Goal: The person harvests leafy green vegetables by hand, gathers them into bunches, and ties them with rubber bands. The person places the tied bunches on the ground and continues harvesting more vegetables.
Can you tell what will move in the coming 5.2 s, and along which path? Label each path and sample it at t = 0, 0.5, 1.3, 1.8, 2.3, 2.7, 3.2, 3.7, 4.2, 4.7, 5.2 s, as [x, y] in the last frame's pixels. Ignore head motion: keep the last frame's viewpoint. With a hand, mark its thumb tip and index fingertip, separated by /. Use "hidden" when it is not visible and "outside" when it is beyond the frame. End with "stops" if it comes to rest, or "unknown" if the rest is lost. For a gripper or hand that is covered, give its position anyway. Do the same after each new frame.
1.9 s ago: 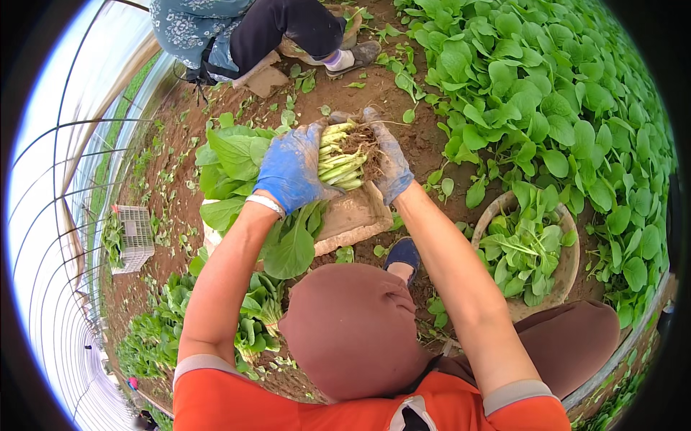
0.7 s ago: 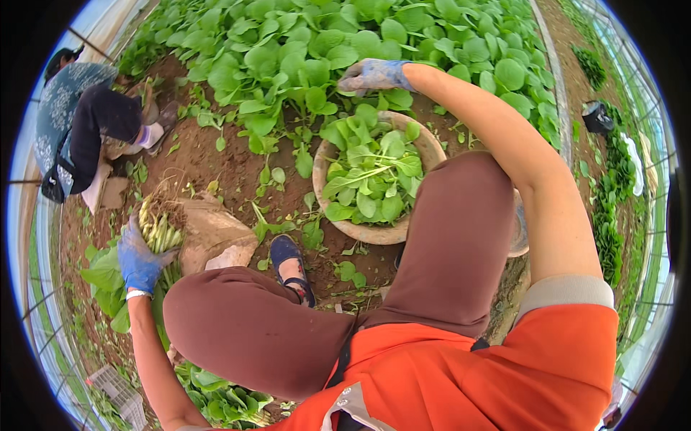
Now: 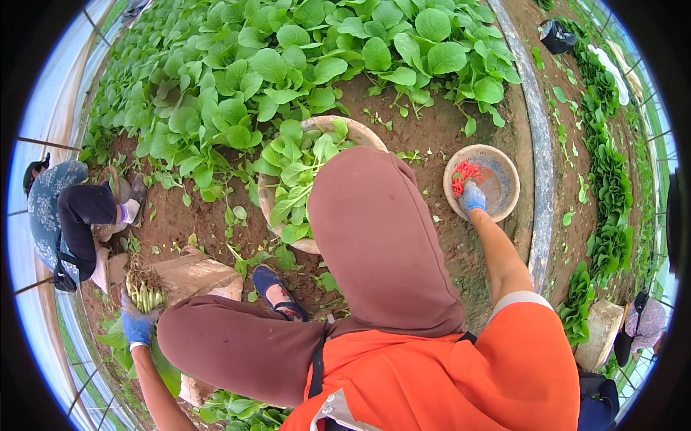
bunch of leafy greens with roots: [135, 318] [135, 317] [143, 319] [147, 320] [147, 310] stops
red rubber band: hidden hidden [453, 84] [160, 221] hidden hidden hidden [126, 235] [127, 242] [128, 249] [125, 253]
left hand: [159, 308]/[123, 283] [160, 306]/[125, 281] [163, 297]/[126, 271] [167, 291]/[129, 269] [161, 288]/[128, 266] [161, 291]/[130, 269] [163, 289]/[129, 275] [168, 288]/[126, 265] [165, 285]/[132, 266] [164, 284]/[128, 265] [164, 284]/[137, 274]
right hand: [459, 195]/[464, 187] [473, 184]/[471, 177] [451, 85]/[447, 81] [159, 217]/[156, 219] [154, 238]/[143, 246] [150, 241]/[140, 253] [140, 245]/[134, 256] [125, 236]/[121, 234] [124, 258]/[116, 252] [128, 249]/[122, 251] [131, 256]/[119, 252]

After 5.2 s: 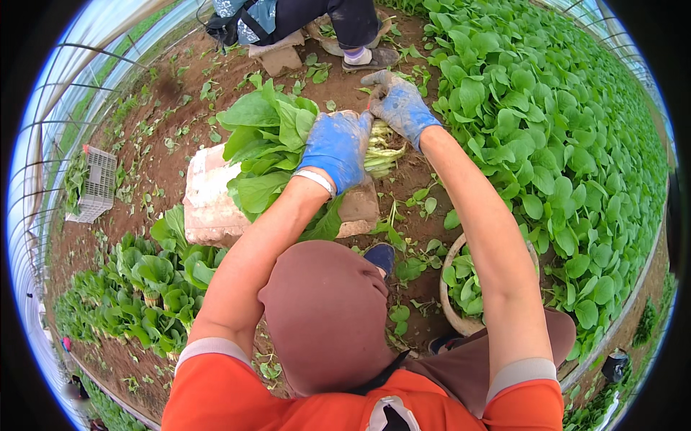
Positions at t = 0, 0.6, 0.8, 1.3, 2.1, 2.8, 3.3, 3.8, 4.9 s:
red rubber band: [373, 94] [374, 129] [370, 107] [367, 106] [368, 151] [367, 150] [377, 136] [371, 134] [370, 134]
right hand: [374, 105]/[368, 83] [388, 159]/[384, 144] [387, 113]/[386, 97] [396, 126]/[376, 101] [372, 188]/[380, 180] [365, 184]/[379, 182] [402, 142]/[393, 147] [399, 121]/[384, 133] [385, 122]/[375, 122]

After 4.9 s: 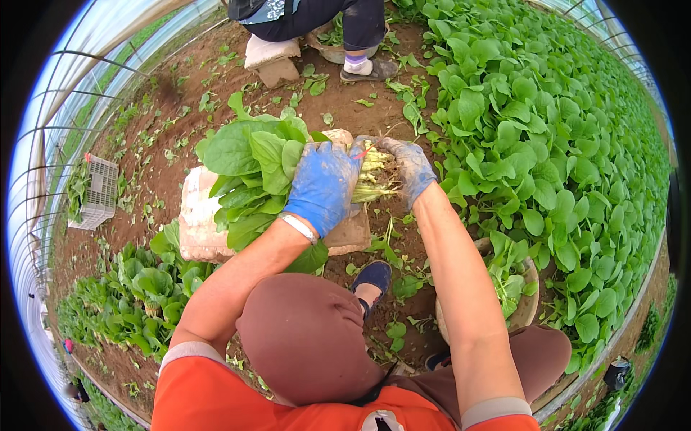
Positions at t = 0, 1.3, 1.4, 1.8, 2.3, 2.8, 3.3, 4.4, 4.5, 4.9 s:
red rubber band: [362, 154] [351, 152] [351, 152] [345, 170] [338, 194] [337, 189] [336, 181] [338, 190] [337, 185] [341, 198]
left hand: [354, 196]/[356, 139] [355, 196]/[359, 146] [356, 202]/[360, 147] [353, 202]/[360, 145] [351, 199]/[362, 145] [355, 198]/[360, 143] [352, 199]/[356, 143] [342, 207]/[364, 127] stops
right hand: [378, 141]/[367, 141] [352, 147]/[366, 161] [352, 150]/[356, 164] [371, 136]/[364, 165] [401, 170]/[371, 171] [385, 204]/[386, 194] [367, 208]/[374, 200] [360, 205]/[359, 191] [362, 208]/[359, 190] [407, 165]/[388, 159]

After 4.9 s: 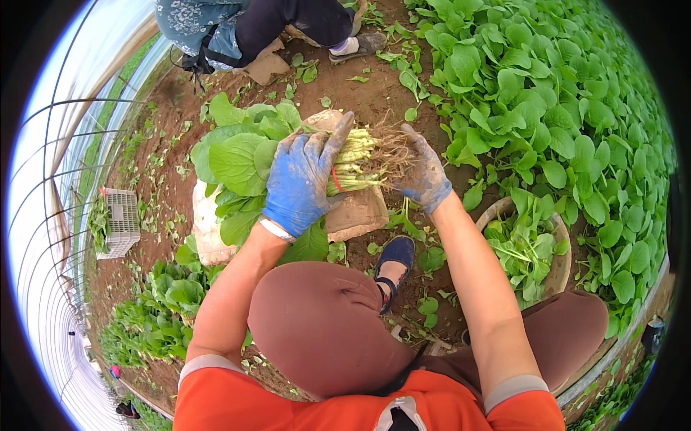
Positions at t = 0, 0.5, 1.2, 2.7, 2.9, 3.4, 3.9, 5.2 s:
bunch of leafy greens with roots: [283, 170] [286, 170] [282, 135] [565, 207] [565, 211] [564, 194] [606, 142] [583, 100]
red rubber band: [336, 178] [344, 153] [277, 99] [588, 138] [589, 146] [576, 127] hidden [572, 169]
left hand: [340, 192]/[348, 117] [339, 204]/[362, 143] [306, 113]/[233, 35] [581, 152]/[560, 109] [585, 161]/[567, 114] [590, 148]/[560, 94] [582, 220]/[642, 215] [591, 109]/[567, 102]
right hand: [405, 132]/[384, 129] [366, 101]/[353, 109] [436, 45]/[408, 51] [607, 183]/[623, 159] [601, 190]/[622, 173] [617, 164]/[618, 176] [631, 187]/[610, 161] [561, 199]/[609, 141]

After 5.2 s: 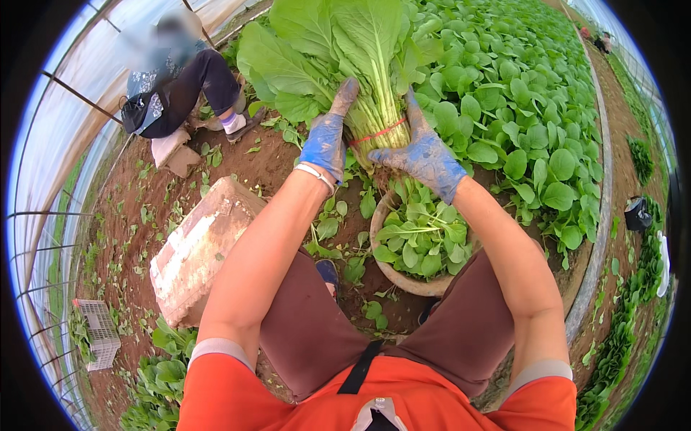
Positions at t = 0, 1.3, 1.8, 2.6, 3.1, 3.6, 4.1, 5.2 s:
red rubber band: [378, 133] [367, 131] [365, 131] [370, 143] [377, 134] [369, 119] [370, 123] [371, 131]
left hand: [352, 84]/[361, 90] [308, 87]/[345, 81] [316, 87]/[337, 84] [353, 93]/[352, 87] [358, 93]/[360, 85] [336, 78]/[353, 78] [342, 85]/[343, 87] [336, 91]/[346, 84]
right hand: [372, 157]/[411, 90] [399, 123]/[413, 92] [403, 116]/[410, 112] [376, 122]/[390, 97] [372, 137]/[387, 86] [376, 125]/[390, 78] [388, 98]/[406, 93] [414, 212]/[404, 193]

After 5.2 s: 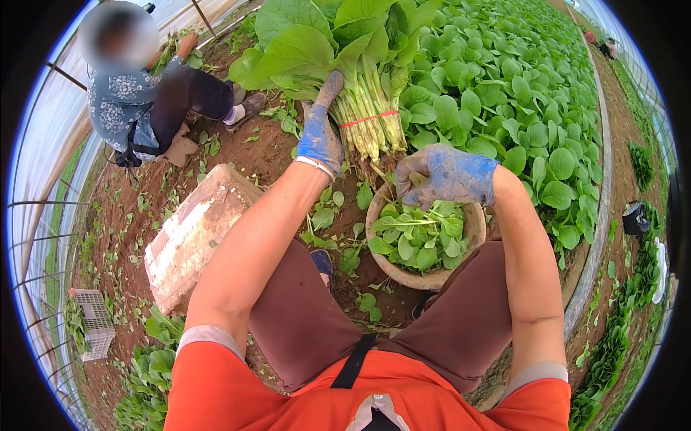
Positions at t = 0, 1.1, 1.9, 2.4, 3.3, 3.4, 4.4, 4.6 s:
bunch of leafy greens with roots: [354, 70] [352, 64] [355, 60] [351, 70] [366, 78] [365, 77] [369, 86] [359, 79]
red rubber band: [369, 119] [371, 112] [351, 87] [349, 98] [358, 110] [358, 110] [367, 126] [362, 113]
left hand: [336, 77]/[346, 72] [344, 76]/[364, 77] [293, 71]/[351, 68] [292, 73]/[349, 74] [305, 79]/[361, 80] [304, 78]/[360, 78] [339, 83]/[369, 89] [327, 75]/[365, 84]
right hand: [411, 201]/[401, 182] [359, 150]/[400, 76] [394, 117]/[389, 83] [413, 143]/[419, 132] [424, 79]/[427, 88] [426, 80]/[428, 88] [407, 145]/[407, 138] [427, 154]/[427, 150]

